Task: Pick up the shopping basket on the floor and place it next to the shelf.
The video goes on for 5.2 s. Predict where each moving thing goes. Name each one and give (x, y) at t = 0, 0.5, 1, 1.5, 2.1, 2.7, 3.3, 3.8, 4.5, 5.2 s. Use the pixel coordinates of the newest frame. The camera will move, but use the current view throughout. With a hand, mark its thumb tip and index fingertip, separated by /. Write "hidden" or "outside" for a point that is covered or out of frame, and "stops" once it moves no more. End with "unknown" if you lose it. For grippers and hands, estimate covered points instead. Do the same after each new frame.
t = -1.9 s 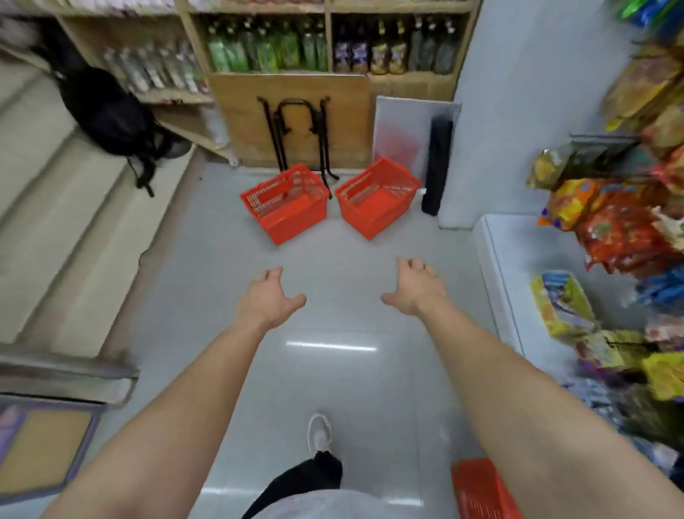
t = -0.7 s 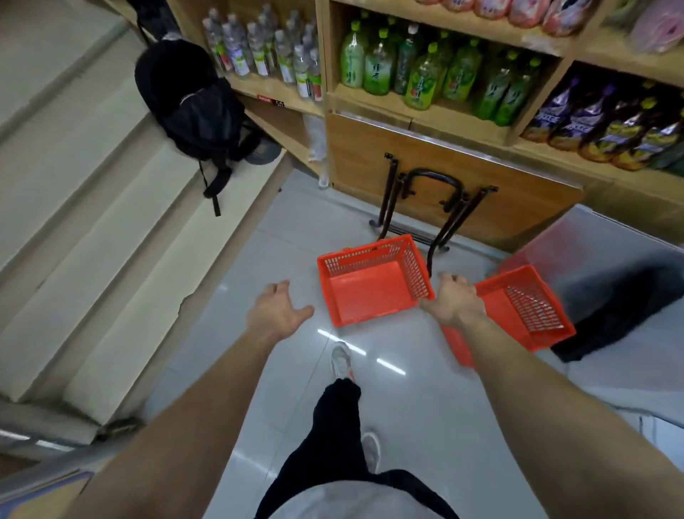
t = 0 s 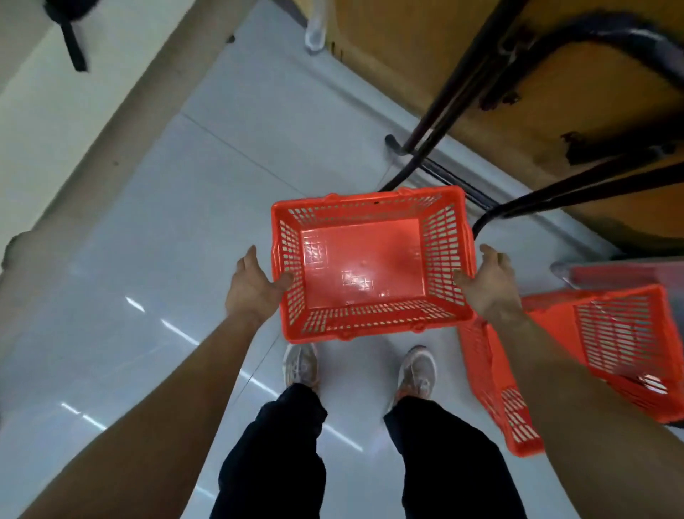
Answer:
red shopping basket: (371, 263) (370, 264) (464, 316) outside outside outside outside outside outside outside
left hand: (293, 272)/(249, 248) (286, 265)/(274, 251) (218, 244)/(201, 143) unknown
right hand: (457, 275)/(484, 254) (465, 266)/(474, 263) outside unknown

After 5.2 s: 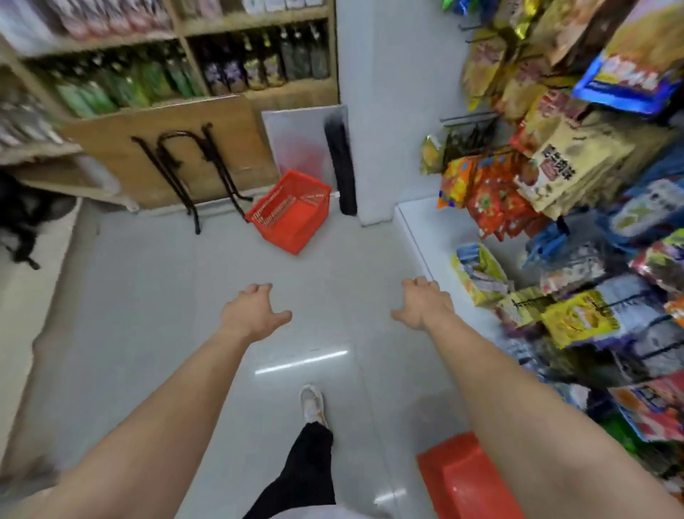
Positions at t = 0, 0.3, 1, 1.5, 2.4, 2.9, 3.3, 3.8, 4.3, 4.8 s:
red shopping basket: (290, 212) (290, 212) (290, 212) (290, 212) (296, 224) (282, 211) (253, 201) (217, 261) (208, 353) (257, 451)
left hand: (290, 313)/(267, 284) (237, 241)/(215, 228) (245, 150)/(226, 149) (246, 162)/(229, 169) (265, 222)/(255, 223) (248, 207)/(240, 213) (226, 196)/(214, 206) (237, 260)/(229, 280) (272, 315)/(281, 337) (332, 347)/(356, 365)
right hand: (390, 313)/(406, 290) (331, 226)/(347, 208) (311, 134)/(319, 127) (290, 130)/(297, 126) (309, 183)/(311, 181) (294, 158)/(295, 157) (249, 130)/(247, 130) (154, 181)/(151, 182) (76, 311)/(70, 314) (56, 513)/outside

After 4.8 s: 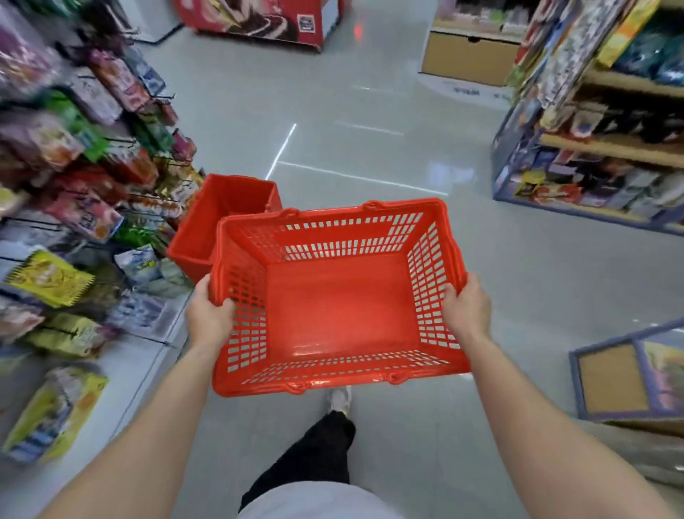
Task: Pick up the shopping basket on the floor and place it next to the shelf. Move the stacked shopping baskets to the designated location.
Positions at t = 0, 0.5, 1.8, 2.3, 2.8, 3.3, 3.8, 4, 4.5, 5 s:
red shopping basket: (338, 297) (272, 203) (227, 215) (226, 222) (226, 222) (226, 222) (226, 222) (227, 223) (231, 210) (269, 164)
stack of red shopping baskets: (219, 219) (219, 219) (219, 219) (219, 219) (219, 219) (219, 219) (219, 219) (202, 270) (205, 254) (252, 197)
left hand: (228, 300)/(220, 275) (177, 223)/(162, 212) (194, 235)/(176, 237) (223, 219)/(203, 238) (263, 228)/(245, 245) (285, 263)/(273, 281) (268, 278)/(257, 294) (265, 277)/(254, 291) (272, 267)/(260, 278) (288, 222)/(273, 229)
right hand: (450, 286)/(455, 282) (337, 142)/(341, 142) (234, 150)/(233, 150) (240, 154)/(237, 146) (278, 164)/(274, 155) (300, 205)/(296, 197) (285, 225)/(280, 218) (281, 225)/(277, 219) (288, 220)/(286, 213) (317, 191)/(316, 183)

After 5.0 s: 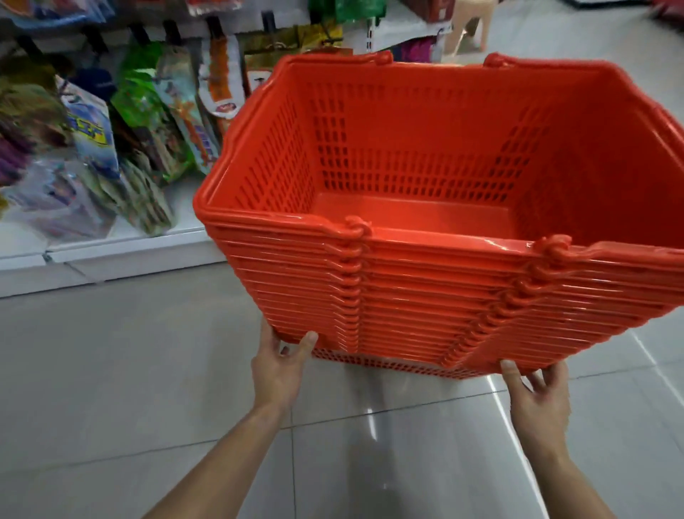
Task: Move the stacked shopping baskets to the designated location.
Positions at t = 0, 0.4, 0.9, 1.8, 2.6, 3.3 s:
red shopping basket: (438, 155) (576, 114) (575, 109) (529, 34) (486, 2) outside
stack of red shopping baskets: (422, 225) (520, 192) (531, 171) (497, 111) (463, 82) (470, 71)
left hand: (317, 332)/(285, 302) (411, 282)/(378, 261) (438, 268)/(408, 256) (448, 198)/(422, 194) (431, 149)/(401, 146) (447, 136)/(420, 134)
right hand: (505, 359)/(532, 341) (596, 318)/(620, 308) (611, 283)/(632, 272) (574, 179)/(583, 172) (537, 134)/(546, 129) (544, 137)/(556, 130)

